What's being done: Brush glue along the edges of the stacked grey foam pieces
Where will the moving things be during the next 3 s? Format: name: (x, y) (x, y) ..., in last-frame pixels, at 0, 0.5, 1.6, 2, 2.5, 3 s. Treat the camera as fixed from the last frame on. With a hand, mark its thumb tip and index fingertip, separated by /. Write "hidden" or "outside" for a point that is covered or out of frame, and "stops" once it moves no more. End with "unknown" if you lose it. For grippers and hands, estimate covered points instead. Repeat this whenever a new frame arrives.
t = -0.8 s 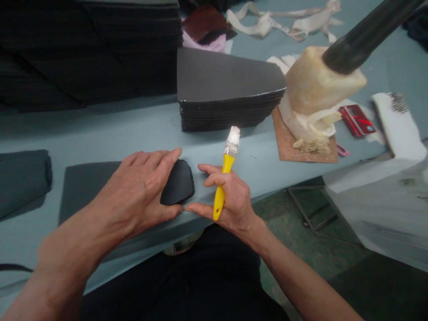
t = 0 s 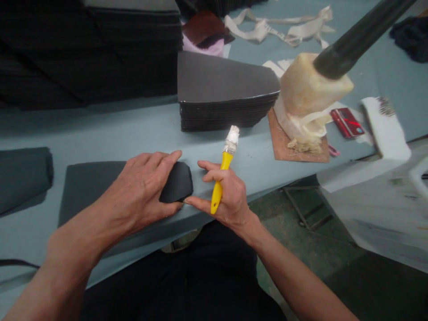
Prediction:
left hand: (175, 196)/(180, 155) (176, 197)/(181, 156) (173, 216)/(184, 172) (181, 220)/(184, 171) (140, 249)/(123, 186) (114, 246)/(62, 194)

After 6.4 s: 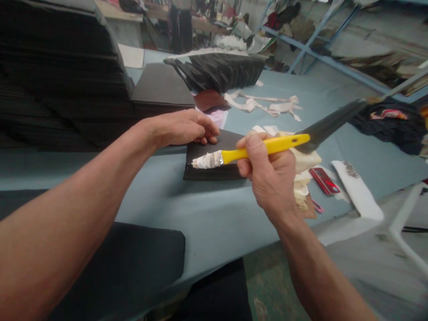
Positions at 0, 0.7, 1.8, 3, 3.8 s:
yellow-handled glue brush: (250, 152) (251, 145) (326, 136) (247, 136) (321, 148)
right hand: (244, 124)/(238, 151) (238, 125)/(238, 148) (314, 118)/(308, 140) (231, 113)/(233, 142) (313, 129)/(303, 148)

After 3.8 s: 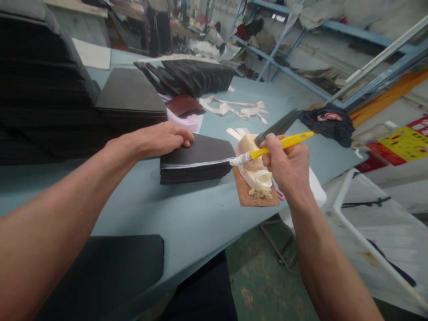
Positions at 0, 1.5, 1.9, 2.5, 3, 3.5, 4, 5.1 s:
yellow-handled glue brush: (271, 148) (200, 107) (187, 106) (192, 108) (186, 118) (189, 120) (190, 118) (199, 119)
left hand: (180, 144)/(194, 145) (194, 156)/(196, 156) (194, 158)/(196, 157) (194, 158)/(197, 156) stops
right hand: (264, 133)/(260, 148) (190, 84)/(199, 111) (175, 81)/(186, 108) (177, 90)/(191, 113) (173, 118)/(174, 124) (175, 122)/(179, 128) (175, 121)/(181, 128) (183, 121)/(190, 129)

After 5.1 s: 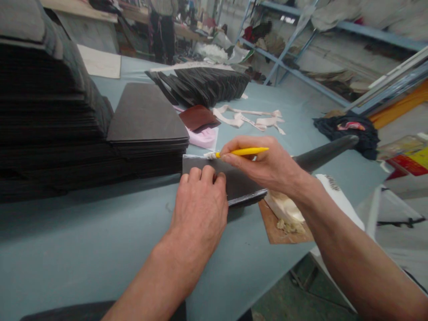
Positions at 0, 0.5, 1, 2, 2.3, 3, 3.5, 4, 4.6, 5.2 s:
yellow-handled glue brush: (236, 153) (239, 154) (261, 151) (287, 159) (280, 161) (301, 160) (272, 161) (231, 153) (337, 188) (357, 252)
left hand: (218, 190)/(219, 182) (218, 189)/(218, 178) (218, 188)/(217, 176) (220, 187)/(217, 174) (219, 186)/(216, 173) (218, 186)/(215, 173) (218, 188)/(217, 175) (219, 189)/(217, 182) (227, 211)/(217, 175) (217, 205)/(215, 174)
right hand: (218, 158)/(221, 161) (224, 157)/(224, 161) (246, 154)/(241, 158) (272, 162)/(267, 164) (270, 163)/(263, 166) (286, 161)/(281, 165) (260, 160)/(256, 165) (216, 152)/(216, 159) (322, 177)/(304, 181) (346, 242)/(336, 243)

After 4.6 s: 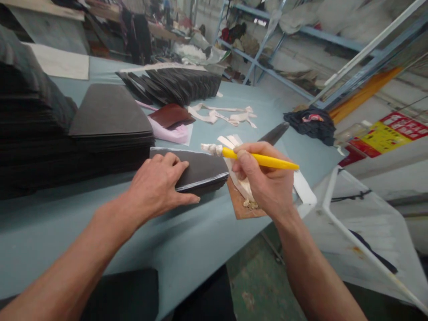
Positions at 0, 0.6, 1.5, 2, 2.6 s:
yellow-handled glue brush: (249, 158) (278, 207) (306, 252) outside hidden
grey tapered foam piece: (189, 168) (189, 168) (195, 165) (49, 290) outside
left hand: (194, 195)/(186, 166) (184, 190)/(185, 165) (174, 176)/(177, 171) unknown
right hand: (237, 151)/(232, 157) (271, 201)/(266, 203) (289, 246)/(285, 245) outside unknown

